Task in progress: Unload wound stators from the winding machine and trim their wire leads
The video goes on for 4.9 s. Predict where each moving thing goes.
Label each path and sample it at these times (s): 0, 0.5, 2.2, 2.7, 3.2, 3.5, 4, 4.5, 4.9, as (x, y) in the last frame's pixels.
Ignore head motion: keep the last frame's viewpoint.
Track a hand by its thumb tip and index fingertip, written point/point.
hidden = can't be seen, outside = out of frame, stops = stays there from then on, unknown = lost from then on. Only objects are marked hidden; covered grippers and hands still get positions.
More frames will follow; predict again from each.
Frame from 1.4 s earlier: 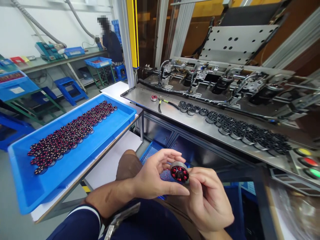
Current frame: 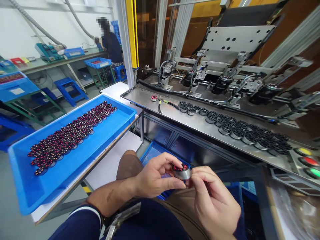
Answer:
stator with red windings: (182, 172) (183, 176) (187, 181) (179, 177) (168, 173) (173, 167) (179, 176) (176, 160) (181, 168)
left hand: (186, 187)/(180, 166) (188, 188)/(184, 168) (183, 175)/(191, 186) unknown
right hand: (192, 171)/(189, 181) (187, 168)/(182, 179) unknown

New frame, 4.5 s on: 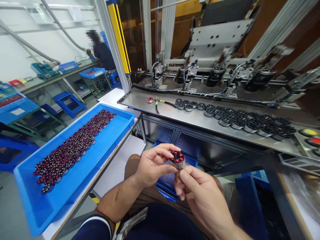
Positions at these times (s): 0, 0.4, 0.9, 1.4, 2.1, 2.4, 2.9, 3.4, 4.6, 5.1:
stator with red windings: (178, 160) (184, 168) (181, 169) (175, 163) (188, 169) (216, 187) (166, 180) (153, 163) (137, 157) (174, 168)
green and black wire cutters: (159, 103) (159, 103) (159, 103) (159, 103) (159, 103) (159, 103) (159, 103) (159, 103) (180, 122) (192, 195)
left hand: (177, 172)/(171, 158) (182, 182)/(180, 162) (190, 185)/(185, 158) (182, 172)/(181, 156) (186, 168)/(195, 163) (220, 191)/(230, 186) (172, 187)/(174, 175) (159, 173)/(158, 157) (140, 164)/(140, 150) (182, 178)/(177, 160)
right hand: (180, 170)/(182, 188) (194, 170)/(173, 168) (186, 176)/(185, 165) (200, 173)/(199, 166) (198, 175)/(202, 169) (237, 178)/(238, 192) (182, 183)/(172, 190) (171, 168)/(160, 169) (174, 133)/(169, 126) (186, 208)/(187, 182)

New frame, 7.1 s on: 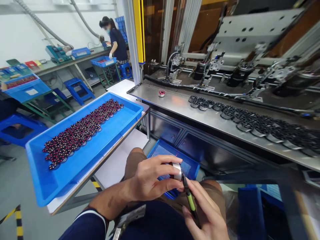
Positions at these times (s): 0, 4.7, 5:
green and black wire cutters: (188, 192) (173, 98) (173, 98)
left hand: (182, 189)/(180, 172) (168, 84)/(167, 82) (165, 93)/(162, 88)

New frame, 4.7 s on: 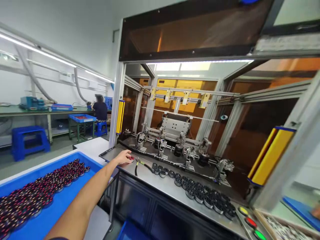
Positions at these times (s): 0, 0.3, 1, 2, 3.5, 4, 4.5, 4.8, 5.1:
stator with red windings: (130, 159) (127, 160) outside outside outside outside outside outside outside
left hand: (136, 152)/(135, 150) (133, 161)/(131, 155) outside/(153, 232) outside/(149, 220) outside outside outside outside outside

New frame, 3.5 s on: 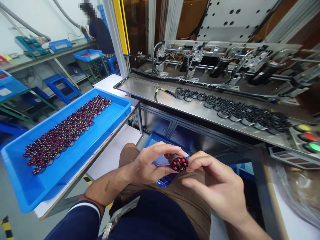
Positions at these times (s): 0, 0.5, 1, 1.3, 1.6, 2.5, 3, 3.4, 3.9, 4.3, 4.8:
stator with red windings: (179, 163) (175, 157) (171, 163) (166, 161) (170, 164) (168, 163) (167, 163) (168, 163) (176, 171) (178, 165) (177, 162)
left hand: (180, 173)/(182, 149) (180, 178)/(179, 149) (178, 168)/(179, 155) (173, 166)/(173, 153) (173, 167)/(176, 156) (172, 169)/(176, 156) (171, 171)/(176, 156) (174, 173)/(178, 156) (183, 190)/(187, 169) (187, 178)/(185, 155) (187, 181)/(177, 146)
right hand: (184, 175)/(190, 173) (186, 162)/(187, 172) (181, 161)/(180, 166) (181, 156)/(177, 160) (186, 152)/(179, 160) (183, 166)/(180, 168) (180, 165)/(178, 172) (179, 173)/(181, 169) (180, 180)/(177, 184) (188, 168)/(185, 171) (188, 166)/(184, 168)

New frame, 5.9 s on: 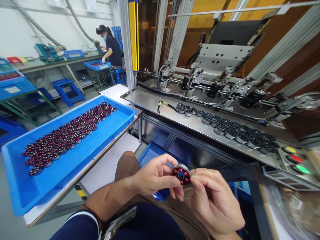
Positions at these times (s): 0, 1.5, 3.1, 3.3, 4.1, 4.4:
left hand: (180, 183)/(178, 169) (177, 177)/(182, 177) (178, 157)/(184, 175) (175, 168)/(186, 179) (179, 187)/(174, 158) (180, 180)/(177, 163)

